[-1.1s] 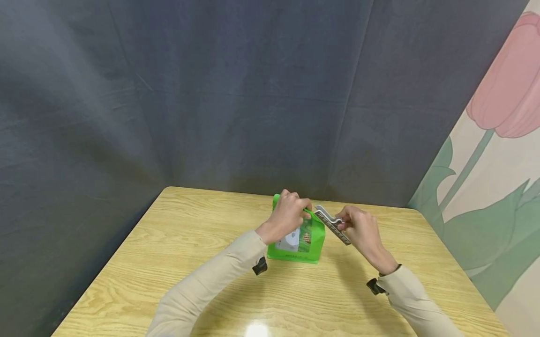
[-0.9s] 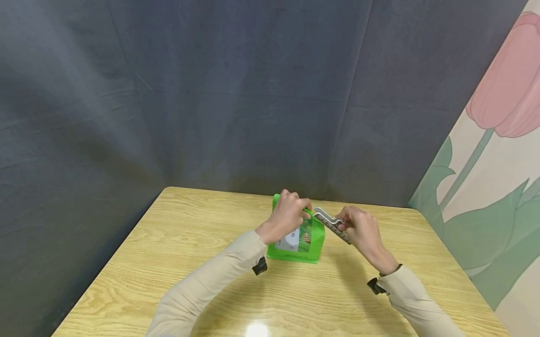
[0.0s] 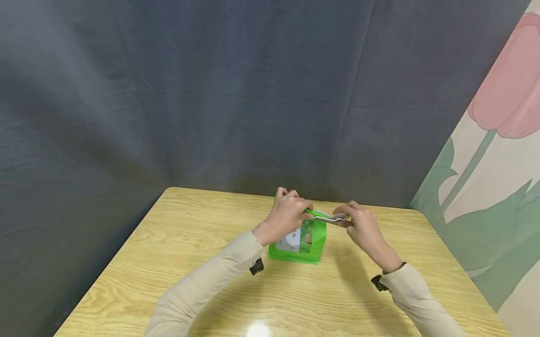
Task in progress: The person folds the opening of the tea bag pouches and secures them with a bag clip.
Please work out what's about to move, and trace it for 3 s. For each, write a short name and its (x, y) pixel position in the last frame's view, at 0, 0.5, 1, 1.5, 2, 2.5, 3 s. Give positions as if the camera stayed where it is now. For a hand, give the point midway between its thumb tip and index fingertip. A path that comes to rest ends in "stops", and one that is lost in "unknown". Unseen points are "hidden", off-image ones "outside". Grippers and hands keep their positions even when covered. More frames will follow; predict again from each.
silver bag clip: (332, 220) (330, 219) (324, 219) (324, 218) (323, 218) (318, 215) (316, 215)
left hand: (319, 215) (313, 212) (313, 213) (307, 204) (297, 202) (296, 202) (291, 203)
right hand: (344, 219) (342, 217) (338, 217) (336, 215) (338, 216) (331, 211) (333, 211)

